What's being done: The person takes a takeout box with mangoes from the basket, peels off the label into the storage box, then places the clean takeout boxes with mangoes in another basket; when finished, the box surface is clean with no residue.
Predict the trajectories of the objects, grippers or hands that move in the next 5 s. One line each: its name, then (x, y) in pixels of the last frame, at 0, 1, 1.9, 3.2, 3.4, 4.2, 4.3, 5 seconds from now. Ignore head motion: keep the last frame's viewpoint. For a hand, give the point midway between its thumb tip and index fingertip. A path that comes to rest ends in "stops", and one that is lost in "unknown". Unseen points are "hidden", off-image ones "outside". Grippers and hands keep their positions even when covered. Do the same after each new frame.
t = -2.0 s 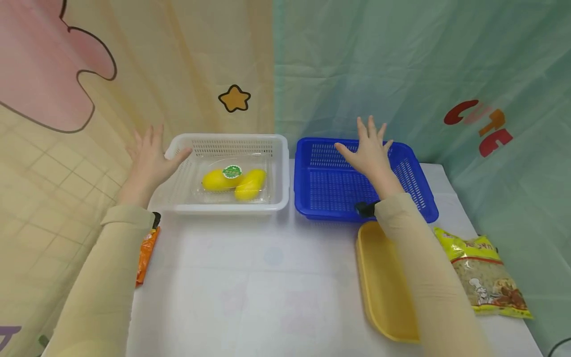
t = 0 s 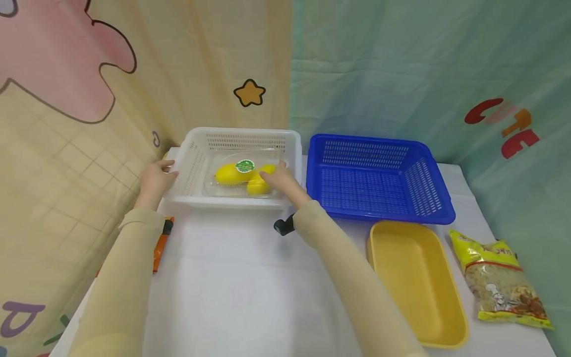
clear plastic takeout box with mangoes: (244, 174) (241, 164) (290, 268) (299, 261) stops
round green and white label: (245, 167) (247, 151) (290, 260) (300, 254) stops
left hand: (170, 166) (169, 166) (171, 166) (233, 210) (252, 233) (258, 242) stops
right hand: (272, 166) (290, 157) (338, 261) (343, 265) (343, 265) (341, 238) (326, 234) (295, 250)

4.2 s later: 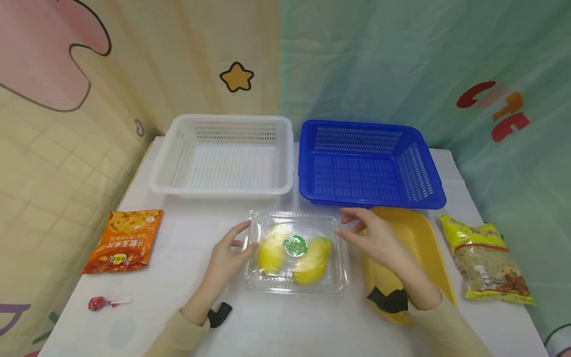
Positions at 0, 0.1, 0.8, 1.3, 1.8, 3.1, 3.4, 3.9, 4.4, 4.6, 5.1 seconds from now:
clear plastic takeout box with mangoes: (297, 252) (297, 253) (294, 253) (295, 253) (296, 252) (296, 252) (296, 253) (296, 255) (307, 232) (330, 196) (354, 161)
round green and white label: (295, 245) (295, 245) (296, 246) (295, 247) hidden (384, 251) stops
left hand: (251, 234) (251, 235) (251, 235) (250, 235) (250, 234) (250, 235) (249, 234) (249, 236) (252, 203) (273, 167) (314, 139)
right hand: (336, 228) (321, 225) (289, 241) (291, 241) unknown

